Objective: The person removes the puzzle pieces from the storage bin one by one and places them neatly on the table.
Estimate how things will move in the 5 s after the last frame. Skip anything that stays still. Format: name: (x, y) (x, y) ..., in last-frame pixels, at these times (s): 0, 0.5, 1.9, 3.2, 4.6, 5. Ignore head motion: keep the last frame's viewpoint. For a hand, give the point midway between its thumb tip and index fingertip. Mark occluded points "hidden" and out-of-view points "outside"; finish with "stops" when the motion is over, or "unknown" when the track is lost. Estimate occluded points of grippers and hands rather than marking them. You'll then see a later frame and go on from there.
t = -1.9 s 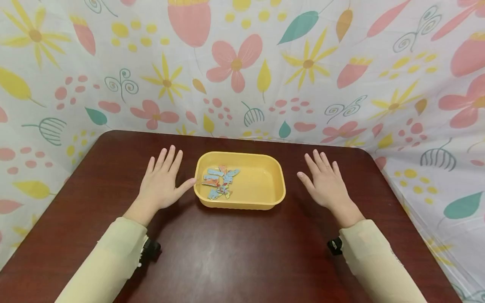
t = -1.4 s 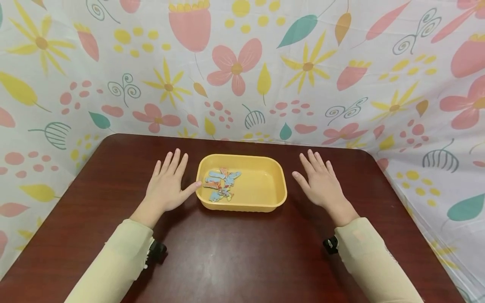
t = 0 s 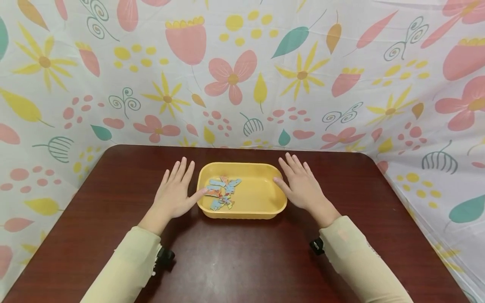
small curved light-blue puzzle piece: (236, 182) (236, 182) (236, 182) (232, 184) (268, 185) (280, 181)

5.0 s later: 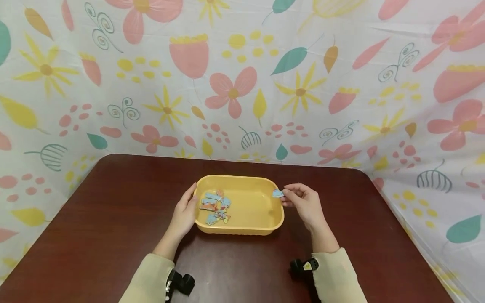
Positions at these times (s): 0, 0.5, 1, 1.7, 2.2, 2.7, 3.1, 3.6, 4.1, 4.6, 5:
small curved light-blue puzzle piece: (278, 194) (295, 191) (299, 195) (299, 200) stops
right hand: (292, 189) (308, 188) (312, 192) (314, 196) (318, 197) (325, 195) (327, 192) (318, 187) (300, 184) (280, 182) (259, 182)

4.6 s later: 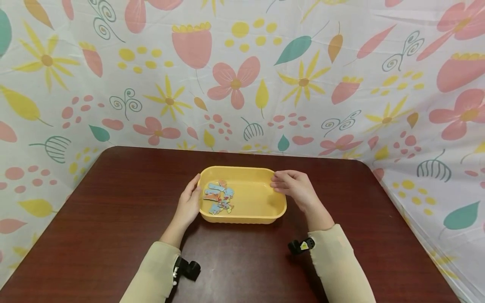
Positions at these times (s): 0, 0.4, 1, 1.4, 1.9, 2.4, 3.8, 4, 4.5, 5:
star-like light-blue puzzle piece: (229, 192) (229, 192) (229, 192) (229, 192) (229, 192) (229, 192) (237, 185) (241, 184) (256, 180) (279, 177)
right hand: (283, 173) (262, 174) (244, 174) (240, 181) (238, 186) (235, 190) (245, 182) (249, 180) (266, 176) (289, 173)

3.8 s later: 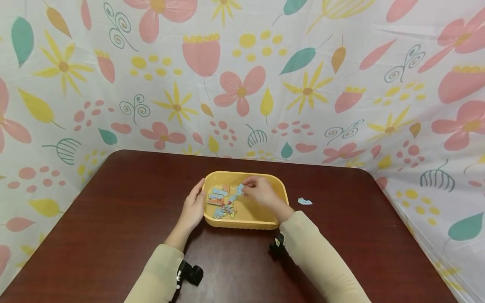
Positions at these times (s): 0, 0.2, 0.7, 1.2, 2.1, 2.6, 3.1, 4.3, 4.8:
star-like light-blue puzzle piece: (240, 189) (244, 189) (259, 185) (283, 183) (302, 184) (308, 185) (317, 188) (319, 197) (319, 198)
right hand: (249, 187) (253, 185) (270, 182) (292, 179) (311, 180) (317, 182) (327, 186) (332, 196) (333, 195)

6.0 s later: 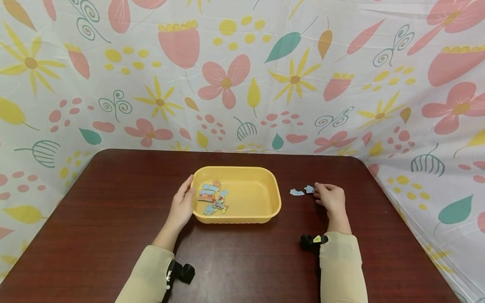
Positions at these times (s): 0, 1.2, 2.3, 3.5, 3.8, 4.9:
right hand: (325, 183) (313, 176) (276, 170) (233, 184) (232, 191) (233, 195)

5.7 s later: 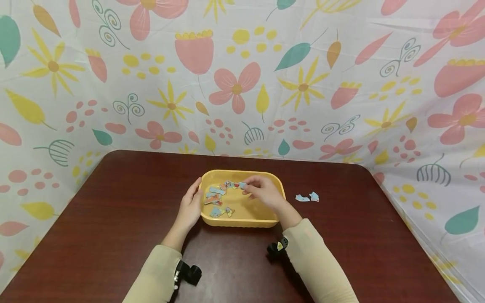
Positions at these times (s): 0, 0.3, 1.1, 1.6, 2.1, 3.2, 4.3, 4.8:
long blue and red patterned puzzle piece: (236, 184) (244, 184) (269, 182) (289, 180) (308, 184) (333, 191) (332, 195) (332, 195)
right hand: (250, 186) (259, 184) (284, 180) (305, 179) (324, 178) (352, 185) stops

